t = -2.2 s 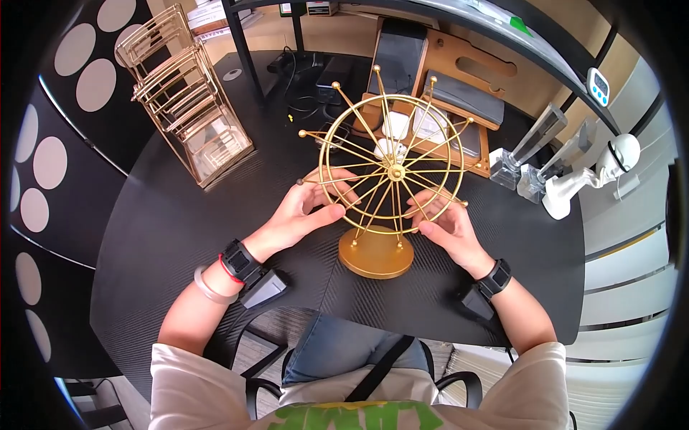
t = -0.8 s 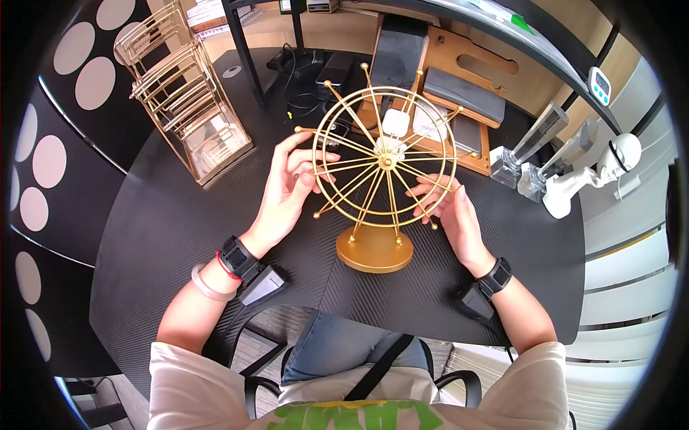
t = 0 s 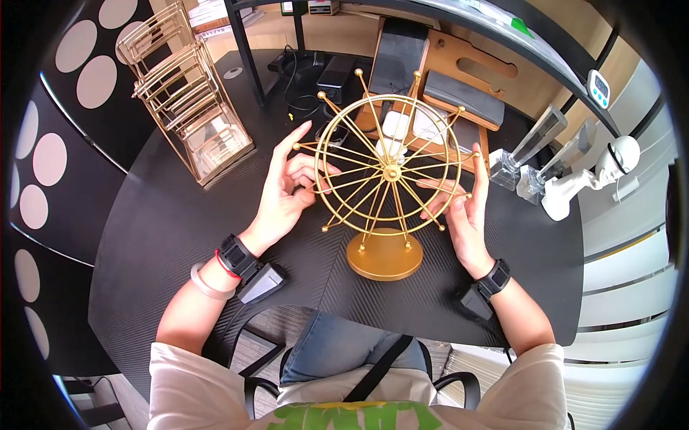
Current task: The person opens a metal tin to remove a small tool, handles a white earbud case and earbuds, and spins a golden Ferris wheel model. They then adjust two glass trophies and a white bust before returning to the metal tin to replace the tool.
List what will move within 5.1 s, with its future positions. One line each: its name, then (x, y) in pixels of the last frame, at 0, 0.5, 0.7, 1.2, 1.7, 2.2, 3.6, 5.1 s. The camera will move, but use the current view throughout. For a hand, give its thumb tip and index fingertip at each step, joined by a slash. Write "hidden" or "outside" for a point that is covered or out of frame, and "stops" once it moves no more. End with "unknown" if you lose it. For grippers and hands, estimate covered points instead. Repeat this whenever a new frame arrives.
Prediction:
golden Ferris wheel model: (390, 178) (393, 184) (388, 183) (386, 178) (347, 200) (349, 203) (371, 183) (390, 186)
left hand: (318, 185)/(302, 123) (294, 162)/(318, 144) (301, 175)/(322, 143) (341, 210)/(313, 131) (235, 157)/(286, 151) (238, 151)/(286, 160) (290, 149)/(323, 142) (274, 147)/(351, 173)
right hand: (457, 197)/(476, 146) (456, 194)/(472, 146) (451, 196)/(468, 146) (446, 196)/(464, 152) (406, 229)/(424, 194) (406, 234)/(424, 196) (424, 220)/(454, 175) (440, 222)/(478, 165)

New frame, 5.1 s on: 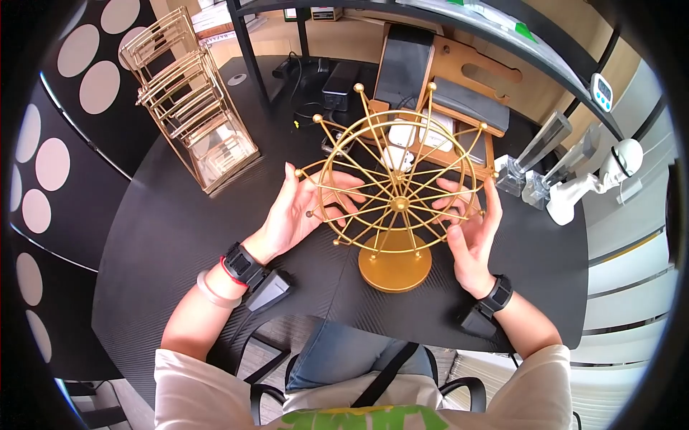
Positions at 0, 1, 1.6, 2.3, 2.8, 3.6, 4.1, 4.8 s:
golden Ferris wheel model: (398, 196) (386, 176) (384, 201) (382, 215) (375, 232) (388, 189) (395, 183) (393, 180)
left hand: (281, 157)/(359, 182) (311, 162)/(310, 162) (360, 224)/(362, 213) (349, 201)/(364, 197) (338, 187)/(350, 197) (334, 189)/(341, 159) (336, 192)/(353, 172) (339, 189)/(352, 183)
right hand: (448, 231)/(485, 173) (432, 243)/(428, 237) (418, 228)/(427, 194) (422, 229)/(418, 213) (415, 272)/(411, 250) (419, 249)/(420, 238) (428, 234)/(429, 229) (428, 230)/(432, 233)

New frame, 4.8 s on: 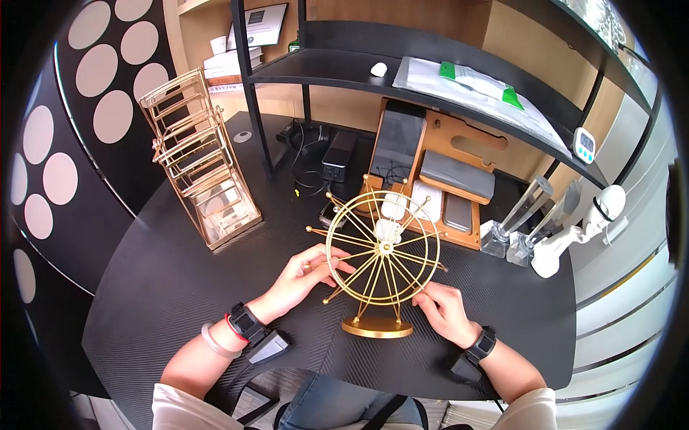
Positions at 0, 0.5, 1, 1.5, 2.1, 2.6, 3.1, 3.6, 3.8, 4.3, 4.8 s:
golden Ferris wheel model: (383, 254) (382, 258) (381, 262) (380, 262) (383, 260) (364, 258) (360, 267) (362, 141) (316, 60) (324, 20) (323, 6)
left hand: (335, 262)/(347, 255) (334, 261)/(345, 261) (335, 266)/(344, 268) (333, 273)/(341, 272) (337, 265)/(343, 269) (320, 250)/(332, 246) (326, 251)/(334, 245) (282, 220)/(283, 196) (279, 216)/(291, 209) (295, 222)/(307, 224) (307, 229)/(312, 229)
right hand: (413, 297)/(417, 300) (409, 302)/(410, 308) (407, 308)/(409, 308) (414, 300)/(411, 297) (414, 295)/(407, 296) (406, 309)/(404, 303) (388, 318)/(410, 257) (417, 170)/(412, 158) (367, 60)/(362, 72) (354, 11)/(356, 31) (347, 3)/(354, 15)

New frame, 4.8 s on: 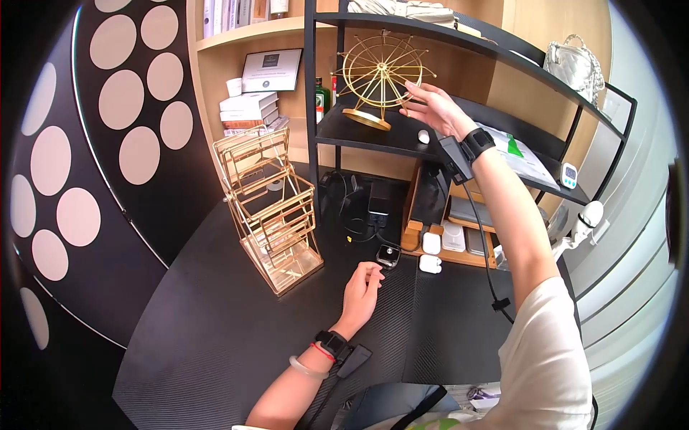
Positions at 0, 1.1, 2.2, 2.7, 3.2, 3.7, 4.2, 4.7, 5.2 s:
golden Ferris wheel model: (381, 77) (386, 80) (373, 86) (373, 90) (380, 85) stops
left hand: (378, 269)/(378, 269) (384, 279)/(384, 276) (385, 283)/(385, 279) (386, 284)/(386, 280) stops
right hand: (406, 81)/(403, 87) (417, 84)/(411, 85) (412, 94)/(409, 80) (408, 100)/(407, 86) (410, 95)/(411, 82) (410, 99)/(415, 83) stops

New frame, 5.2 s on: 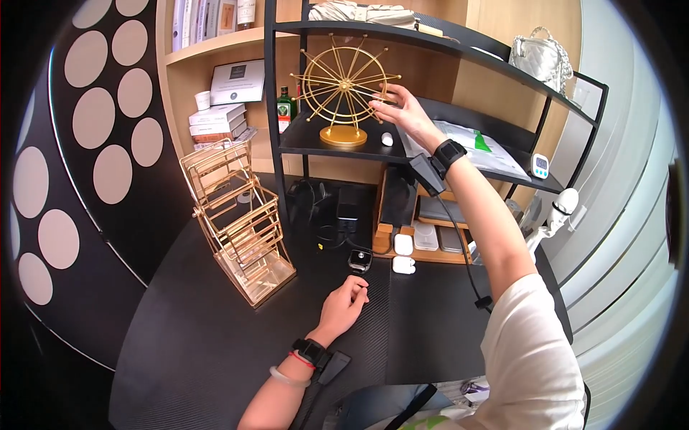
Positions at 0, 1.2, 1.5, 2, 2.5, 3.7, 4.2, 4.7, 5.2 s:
dark metallic tin-like shaver body: (360, 260) (360, 260) (360, 260) (360, 260) (360, 260) (360, 260) (360, 260) (359, 259) (411, 288)
left hand: (364, 291)/(363, 286) (363, 292)/(363, 286) (364, 292)/(364, 286) (364, 292)/(364, 286) (365, 294)/(364, 288) (365, 290)/(364, 288) (349, 281)/(343, 283) (369, 269)/(345, 259) (417, 303)/(408, 280)
right hand: (374, 101)/(380, 87) (381, 142)/(383, 130) (385, 129)/(386, 114) (387, 140)/(387, 122) (387, 143)/(386, 124) (428, 204)/(425, 199) (411, 295)/(407, 293) (416, 296)/(411, 294) (421, 277)/(414, 274)

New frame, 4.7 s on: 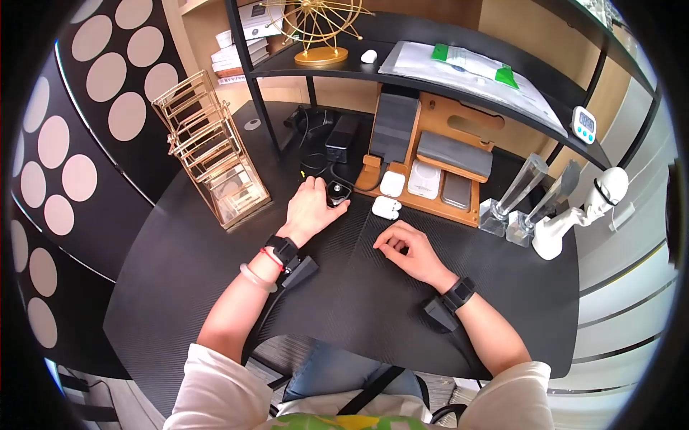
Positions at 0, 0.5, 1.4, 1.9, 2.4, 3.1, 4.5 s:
dark metallic tin-like shaver body: (337, 192) (382, 237) (401, 247) (389, 238) (388, 237) (383, 230) (392, 243)
small silver shaver head: hidden hidden (417, 251) (425, 247) (423, 248) (425, 233) (409, 247)
left hand: (345, 205)/(321, 191) (383, 258)/(381, 227) (399, 256)/(404, 239) (383, 232)/(395, 227) (386, 233)/(393, 225) (383, 230)/(385, 217) (394, 247)/(394, 231)
right hand: (384, 248)/(379, 245) (394, 227)/(391, 222) (408, 269)/(413, 231) (414, 262)/(426, 232) (413, 263)/(425, 233) (420, 248)/(427, 217) (404, 268)/(412, 229)

